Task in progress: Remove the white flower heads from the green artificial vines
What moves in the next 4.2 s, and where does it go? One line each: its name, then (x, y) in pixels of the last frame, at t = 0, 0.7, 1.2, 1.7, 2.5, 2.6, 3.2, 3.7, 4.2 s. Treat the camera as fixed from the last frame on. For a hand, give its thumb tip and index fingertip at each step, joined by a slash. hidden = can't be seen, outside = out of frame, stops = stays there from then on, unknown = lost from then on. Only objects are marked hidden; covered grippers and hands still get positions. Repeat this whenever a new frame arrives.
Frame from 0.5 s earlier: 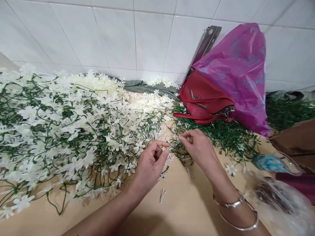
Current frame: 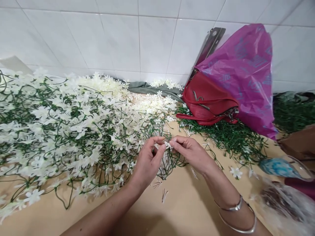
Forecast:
white flower head: (167, 145) (164, 142) (166, 143) (169, 146) (170, 146) (172, 146) (174, 145) (176, 145) (172, 150)
small white stamen: (179, 141) (177, 146) (174, 141) (172, 146) hidden hidden hidden hidden hidden
small tangle of green stems: (171, 159) (164, 164) stops
left hand: (164, 145)/(164, 140) (162, 140)/(161, 144) (165, 140)/(163, 145) (170, 143)/(167, 146) (169, 147)/(169, 148) (169, 147)/(170, 148) (157, 151)/(168, 143) (158, 149)/(162, 149) (162, 151)/(163, 156)
right hand: (169, 141)/(174, 150) (182, 144)/(177, 142) (175, 144)/(175, 144) (174, 147)/(174, 148) (174, 147)/(172, 150) (174, 147)/(174, 147) (173, 145)/(177, 146) (174, 146)/(179, 144) (172, 149)/(173, 149)

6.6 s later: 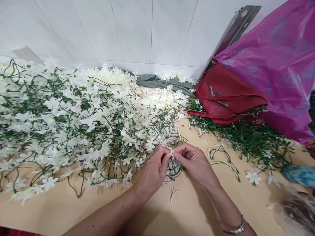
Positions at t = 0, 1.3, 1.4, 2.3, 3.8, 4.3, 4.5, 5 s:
white flower head: (171, 153) (160, 139) (162, 140) hidden (164, 163) (153, 159) (154, 160) (135, 156)
white flower head: hidden hidden hidden hidden (182, 169) (172, 159) (172, 158) (158, 151)
bunch of loose white flower heads: (164, 102) (164, 109) (166, 121) (184, 158) (188, 157) stops
left hand: (168, 154)/(169, 160) (156, 144)/(160, 146) (156, 144)/(159, 146) (162, 172)/(169, 174) (182, 168)/(181, 170) (174, 161)/(168, 161) (173, 159)/(170, 159) (158, 150)/(157, 149)
right hand: (171, 153)/(174, 155) (158, 121)/(158, 117) (164, 129)/(162, 124) (186, 197)/(180, 184) (191, 175)/(187, 181) (256, 175)/(251, 169) (243, 175)/(237, 172) (236, 164)/(231, 164)

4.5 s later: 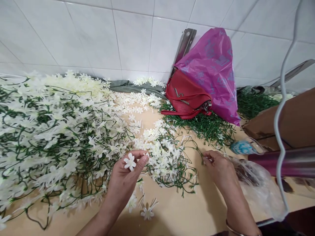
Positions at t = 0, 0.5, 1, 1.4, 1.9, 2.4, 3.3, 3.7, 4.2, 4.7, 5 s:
white flower head: (130, 162) (109, 162) (113, 165) (114, 168) (109, 169) (112, 168) (130, 161) (136, 169) (130, 164) (132, 171) (131, 170)
white flower head: (147, 156) (132, 152) (135, 158) (135, 160) (127, 155) (129, 154) (145, 154) (147, 151) (149, 148) (149, 149) (149, 151)
left hand: (147, 156)/(146, 157) (132, 151)/(132, 150) (135, 157)/(133, 159) (134, 159)/(131, 164) (127, 156)/(127, 159) (128, 156)/(129, 161) (145, 153)/(147, 152) (145, 154)/(149, 151) (145, 149)/(148, 150) (145, 153)/(148, 154) (144, 154)/(147, 153)
right hand: (206, 157)/(202, 156) (197, 149)/(195, 150) (176, 161)/(173, 161) (156, 177)/(156, 186) (156, 152)/(153, 155) (150, 141)/(149, 144) (151, 152)/(153, 155) (151, 151)/(157, 150) (150, 151)/(155, 152) (152, 150)/(156, 145) (151, 150)/(149, 149)

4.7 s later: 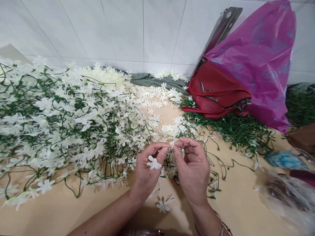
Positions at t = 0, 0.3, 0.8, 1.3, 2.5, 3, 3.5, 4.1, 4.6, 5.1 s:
white flower head: (154, 163) (153, 163) (142, 152) (157, 140) (167, 166) (169, 171) (165, 167) (164, 162) (164, 162) (163, 157)
white flower head: (172, 144) (171, 146) (176, 145) (168, 158) (172, 153) (168, 157) (162, 154) (161, 153) (160, 153) (158, 151)
left hand: (167, 148)/(170, 149) (166, 149)/(168, 149) (156, 137)/(165, 141) (159, 137)/(162, 142) (160, 153)/(161, 156) (161, 156)/(163, 157) (156, 157)/(159, 159) (155, 156)/(157, 158) stops
right hand: (175, 146)/(180, 142) (173, 146)/(171, 144) (178, 144)/(178, 147) (168, 155)/(168, 158) (171, 150)/(170, 152) (167, 154)/(166, 156) (159, 153)/(161, 158) (159, 151)/(161, 154) (158, 151)/(161, 156) (156, 151)/(159, 154)

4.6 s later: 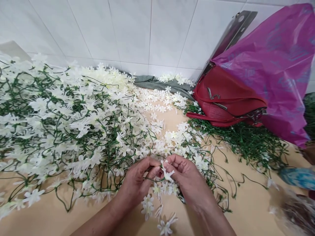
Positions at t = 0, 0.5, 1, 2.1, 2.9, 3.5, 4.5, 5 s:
white flower head: (168, 176) (167, 169) (169, 173) hidden hidden hidden hidden hidden
green plastic stem: (152, 179) (151, 175) (153, 177) (161, 166) hidden hidden hidden hidden
green plastic stem: hidden hidden hidden hidden hidden hidden (157, 187) (167, 167)
left hand: (157, 168)/(159, 173) (157, 166)/(158, 171) (157, 165)/(160, 169) (162, 156)/(161, 157) (168, 163)/(172, 160) (173, 171)/(181, 166) (150, 186)/(163, 183) (162, 169)/(167, 169)
right hand: (161, 163)/(164, 168) (159, 163)/(163, 165) (163, 162)/(165, 166) (180, 158)/(176, 156) (196, 152)/(194, 152) (186, 153)/(184, 149) (185, 149)/(184, 151) (167, 127)/(165, 128)

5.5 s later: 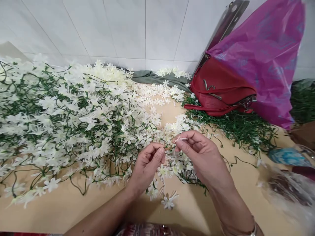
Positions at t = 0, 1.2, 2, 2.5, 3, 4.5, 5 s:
white flower head: hidden hidden (179, 141) (182, 143) (180, 144) (188, 147) (183, 147)
green plastic stem: (167, 149) (165, 147) (165, 154) (168, 160) (165, 162) (170, 145) (174, 146)
small white stamen: (181, 140) (200, 140) (182, 141) hidden hidden hidden hidden
left hand: (164, 149)/(165, 154) (167, 139)/(167, 140) (177, 143)/(176, 143) (176, 147)/(180, 146) (175, 148)/(179, 147) (174, 146)/(176, 147) (173, 144)/(174, 147)
right hand: (176, 141)/(177, 141) (195, 138)/(197, 139) (182, 145)/(184, 147) (181, 146)/(184, 138) (181, 145)/(179, 142) (188, 146)/(189, 148) (183, 146)/(183, 147)

